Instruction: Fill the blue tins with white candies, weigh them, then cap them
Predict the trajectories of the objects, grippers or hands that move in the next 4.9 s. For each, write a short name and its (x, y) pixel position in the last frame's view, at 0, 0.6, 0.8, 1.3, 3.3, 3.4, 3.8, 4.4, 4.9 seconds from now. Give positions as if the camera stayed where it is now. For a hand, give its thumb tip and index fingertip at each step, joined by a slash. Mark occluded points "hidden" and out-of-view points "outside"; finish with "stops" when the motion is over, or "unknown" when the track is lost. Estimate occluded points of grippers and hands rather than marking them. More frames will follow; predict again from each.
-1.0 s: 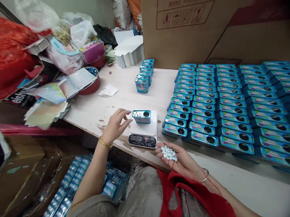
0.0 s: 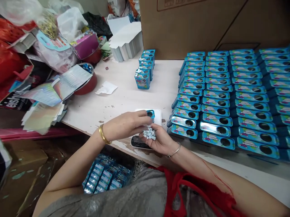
blue candy tin: (142, 81) (142, 81) (142, 81) (142, 81) (144, 77) (145, 75) (150, 114) (149, 117) (149, 117)
handful of white candies: (149, 133) (175, 148) (170, 151) (170, 152) hidden (193, 156) (193, 162) (191, 164) (178, 154)
left hand: (149, 128)/(149, 128) (133, 120)/(132, 118) (158, 148)/(162, 143) (138, 118)/(138, 116) (143, 80)/(143, 78) (144, 80)/(143, 80) (152, 115)/(149, 113) (126, 115)/(124, 111) (138, 125)/(136, 111)
right hand: (146, 125)/(144, 125) (171, 139)/(164, 136) (166, 141)/(162, 139) (166, 142)/(158, 140) unknown

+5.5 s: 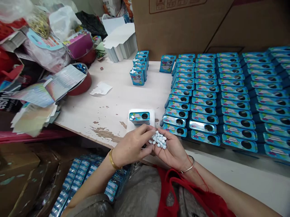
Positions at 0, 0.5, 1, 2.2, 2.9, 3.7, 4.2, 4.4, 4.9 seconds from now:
handful of white candies: (159, 140) (161, 136) (166, 138) (225, 172) (187, 161) (170, 149) (175, 157) (175, 156) (167, 146)
left hand: (152, 145)/(159, 135) (155, 134)/(158, 134) (146, 115)/(148, 112) (197, 181)/(191, 176) (146, 116)/(145, 112) (164, 144)/(167, 133) (170, 155)/(171, 151) (169, 153)/(170, 151) (147, 115)/(147, 115)
right hand: (156, 129)/(150, 125) (158, 126)/(154, 122) (165, 128)/(157, 124) (225, 163)/(212, 148) (183, 150)/(173, 144) (168, 136)/(163, 136) (168, 144)/(166, 144) (167, 143)/(165, 141) (164, 136)/(156, 133)

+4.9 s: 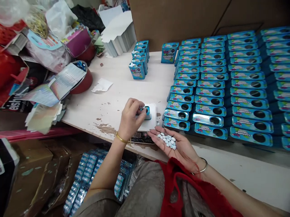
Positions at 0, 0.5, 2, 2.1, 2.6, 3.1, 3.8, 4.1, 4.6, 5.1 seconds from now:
handful of white candies: (168, 140) (179, 147) (159, 146) (161, 150) stops
left hand: (145, 110)/(146, 109) (134, 112)/(136, 108) (158, 119)/(159, 117) (159, 119)/(158, 118) (149, 115)/(151, 112) (119, 103)/(117, 97) (134, 109)/(138, 103) (114, 106)/(115, 101) (113, 107)/(113, 103) (131, 105)/(131, 99)
right hand: (165, 130)/(156, 128) (176, 137)/(168, 134) (152, 141)/(149, 142) (154, 143)/(149, 144) stops

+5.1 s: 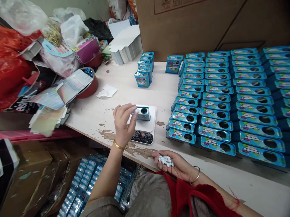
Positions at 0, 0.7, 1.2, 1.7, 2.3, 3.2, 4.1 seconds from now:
blue candy tin: (141, 113) (144, 108) (170, 62) (172, 69) stops
blue candy tin: (142, 80) (142, 80) (142, 80) (142, 76) (144, 115) (138, 114) (138, 114)
handful of white candies: (166, 161) (165, 160) (165, 158) (164, 155) (175, 164) (176, 160) (159, 129)
left hand: (138, 114)/(139, 108) (147, 110)/(148, 103) (171, 64)/(173, 57) (142, 80)/(143, 77) (143, 115)/(142, 115) (171, 157)/(169, 156) (141, 113)/(143, 115)

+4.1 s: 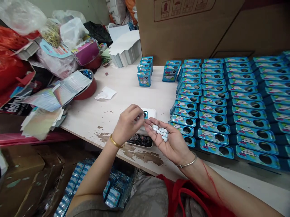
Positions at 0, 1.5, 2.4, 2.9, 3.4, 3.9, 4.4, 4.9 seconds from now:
handful of white candies: (161, 133) (163, 139) (167, 156) (166, 148) (171, 158) (169, 156) (166, 154) (165, 153)
left hand: (143, 116)/(144, 119) (150, 132)/(152, 132) (161, 155)/(163, 152) (144, 117)/(146, 113) (167, 158)/(167, 157) (166, 157)/(165, 156) (141, 134)/(139, 124) (125, 123)/(124, 118)
right hand: (158, 123)/(152, 118) (159, 128)/(152, 123) (162, 144)/(160, 141) (160, 135)/(152, 132) (164, 146)/(157, 141) (163, 145)/(159, 141) (161, 143)/(157, 143) (161, 143)/(156, 143)

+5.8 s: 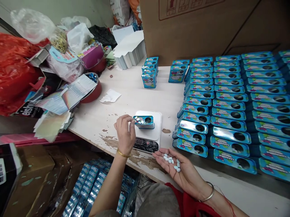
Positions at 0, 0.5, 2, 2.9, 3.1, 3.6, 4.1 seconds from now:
blue candy tin: (144, 122) (144, 122) (174, 75) (177, 77) stops
blue candy tin: (149, 81) (149, 81) (149, 81) (149, 103) (151, 125) (145, 124) (145, 124)
handful of white candies: (172, 162) (171, 162) (178, 163) (183, 170) (184, 177) (191, 180) (179, 174)
left hand: (133, 121)/(134, 121) (142, 129)/(145, 128) (172, 77)/(176, 71) (149, 105)/(147, 104) (150, 123)/(148, 123) (188, 189)/(187, 178) (169, 170)/(174, 166)
right hand: (167, 149)/(162, 150) (167, 149)/(160, 150) (171, 150)/(167, 159) (174, 156)/(169, 164) (173, 161)/(168, 168) (179, 159)/(179, 164) (173, 159)/(169, 160)

